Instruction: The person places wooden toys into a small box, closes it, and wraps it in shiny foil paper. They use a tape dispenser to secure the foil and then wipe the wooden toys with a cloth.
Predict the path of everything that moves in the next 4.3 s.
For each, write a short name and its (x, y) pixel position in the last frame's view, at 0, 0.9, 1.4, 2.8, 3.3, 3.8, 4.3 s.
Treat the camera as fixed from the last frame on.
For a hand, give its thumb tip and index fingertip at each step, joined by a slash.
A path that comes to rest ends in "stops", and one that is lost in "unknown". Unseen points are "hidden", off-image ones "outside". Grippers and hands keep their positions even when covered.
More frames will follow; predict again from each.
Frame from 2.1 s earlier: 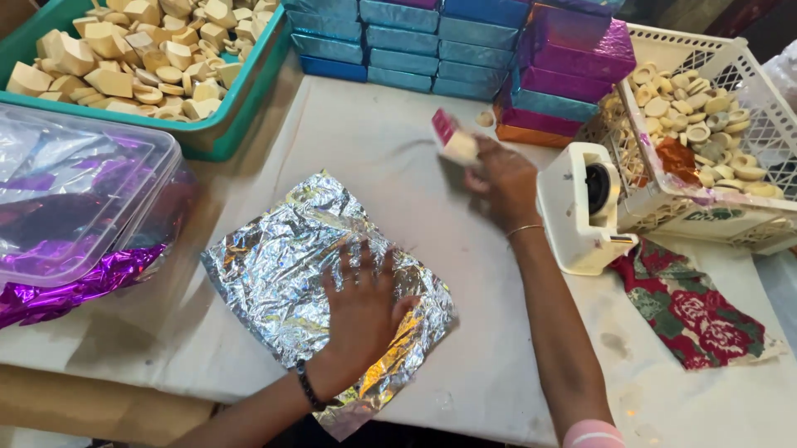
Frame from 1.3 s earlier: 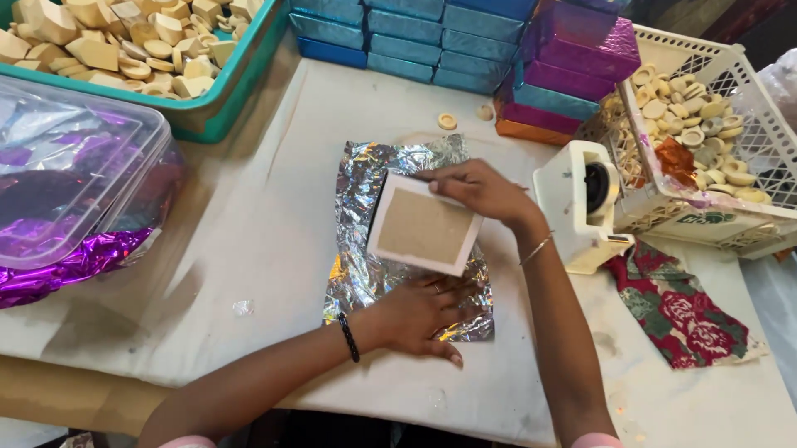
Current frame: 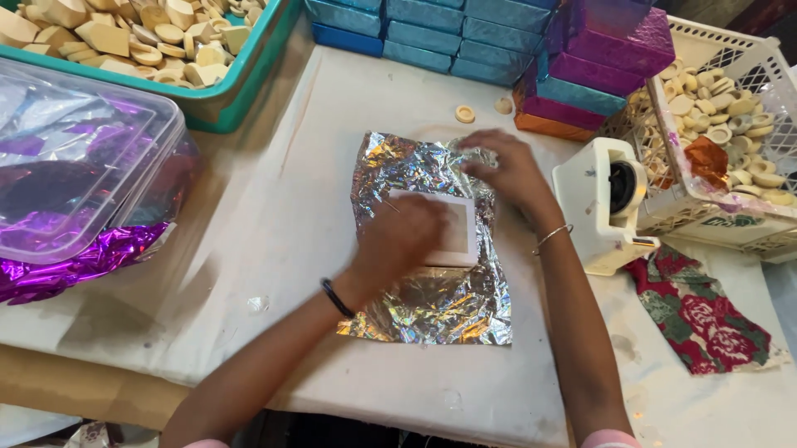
small red and white cardboard box: (433, 229) (433, 227) (433, 227) (433, 227) (438, 249) (437, 250) (444, 256)
left hand: (448, 242)/(439, 225) (365, 182)/(354, 166) (437, 207)/(426, 192) (338, 177)/(345, 178) (406, 267)/(414, 210) (405, 261)/(418, 230) (423, 275)/(422, 230)
right hand: (462, 173)/(462, 146) (482, 198)/(483, 169) (458, 223)/(443, 191) (504, 213)/(493, 206) (504, 228)/(482, 204) (459, 280)/(453, 254) (457, 334)/(456, 321)

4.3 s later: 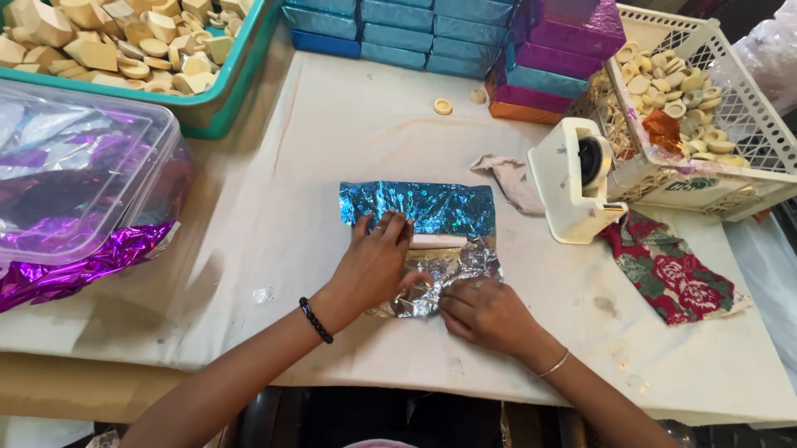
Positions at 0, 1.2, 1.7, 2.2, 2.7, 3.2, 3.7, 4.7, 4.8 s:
shiny blue and silver foil sheet: (421, 243) (419, 221) (417, 213) (415, 217) (423, 217) stops
left hand: (412, 261)/(408, 219) (399, 232)/(407, 190) (382, 199)/(371, 173) (352, 241)/(336, 193) (420, 221)/(417, 173) (411, 217)/(405, 210) (402, 205)/(408, 196) (420, 235)/(418, 221) (434, 241)/(421, 221)
right hand: (448, 314)/(446, 301) (466, 228)/(470, 227) (455, 217)/(471, 220) (456, 220)/(469, 221) (455, 220)/(469, 221) (456, 222)/(470, 221) (451, 218)/(466, 222) stops

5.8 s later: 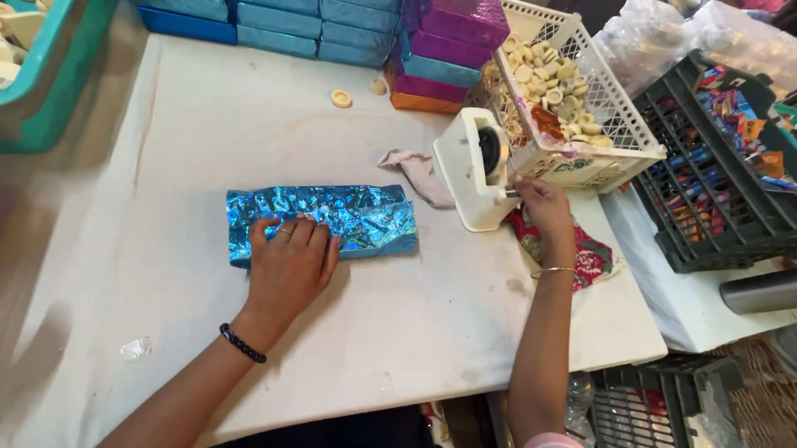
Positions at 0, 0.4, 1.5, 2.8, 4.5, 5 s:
right hand: (518, 177)/(514, 186) (520, 178)/(513, 175) (519, 199)/(514, 200) (374, 200)/(368, 189) (332, 196)/(357, 212) (353, 194)/(357, 196)

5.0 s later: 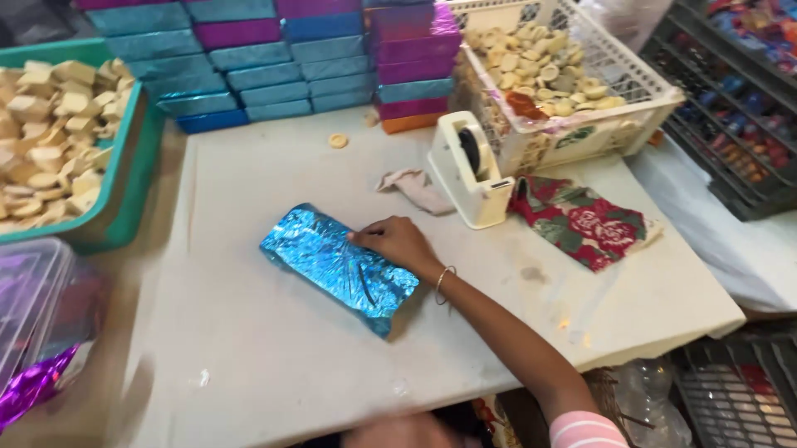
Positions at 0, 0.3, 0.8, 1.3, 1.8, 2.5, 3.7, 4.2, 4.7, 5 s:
shiny blue and silver foil sheet: (339, 266) (357, 270) (344, 228) (352, 245) (335, 254) (338, 243) (339, 250) (345, 249) (345, 245) (350, 229)
left hand: (392, 400)/(381, 397) (334, 251)/(311, 292) (327, 241)/(306, 216) (338, 250)/(328, 223) (343, 264)/(329, 229) (347, 259)/(329, 222) (339, 254)/(317, 209) (332, 236)/(327, 220) (301, 227)/(294, 208) (362, 273)/(347, 244)
right hand: (351, 239)/(362, 237) (370, 242)/(371, 235) (367, 227)/(375, 184) (375, 235)/(371, 204) (354, 227)/(320, 208) (325, 202)/(324, 190) (382, 223)/(367, 204) (343, 246)/(358, 181) (341, 225)/(359, 184) (352, 222)/(361, 197)

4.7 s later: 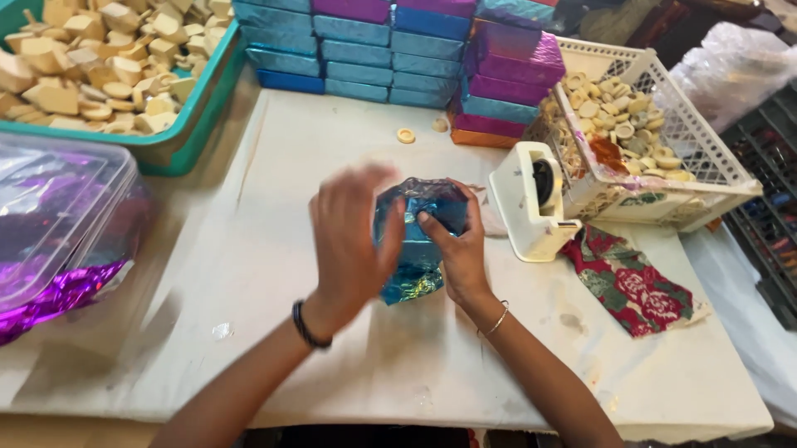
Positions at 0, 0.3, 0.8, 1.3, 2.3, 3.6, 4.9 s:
shiny blue and silver foil sheet: (418, 236) (428, 222) (425, 228) (420, 230) (417, 229) (416, 232) (420, 243)
left hand: (402, 208)/(399, 187) (430, 268)/(425, 236) (429, 264)/(428, 232) (446, 250)/(438, 217) (434, 260)/(431, 231) (416, 256)/(423, 230) (402, 223)/(389, 175)
right hand: (423, 216)/(446, 181) (432, 216)/(443, 194) (462, 205)/(476, 192) (487, 241)/(460, 211) (444, 236)/(443, 220) (432, 231)/(436, 222) (448, 217)/(428, 224)

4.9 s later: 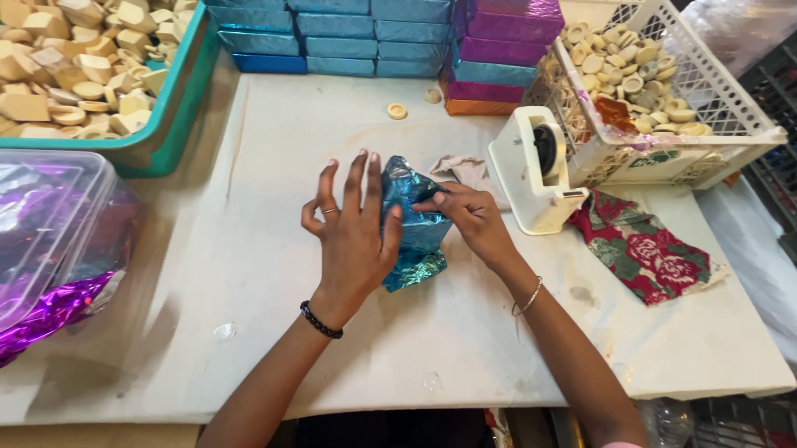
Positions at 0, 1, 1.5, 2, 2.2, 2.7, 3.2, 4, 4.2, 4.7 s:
left hand: (390, 208)/(371, 158) (393, 204)/(399, 196) (386, 208)/(396, 193) (384, 203)/(387, 195) (387, 203)/(388, 189) (395, 200)/(389, 194) (411, 226)/(401, 200) (403, 232)/(395, 208) stops
right hand: (438, 196)/(419, 206) (434, 200)/(418, 207) (453, 196)/(441, 182) (429, 199)/(427, 189) (425, 208)/(427, 186) (424, 201)/(428, 199) (431, 202)/(431, 202) (567, 172)/(570, 170) (575, 178)/(577, 181) (577, 184)/(575, 174)

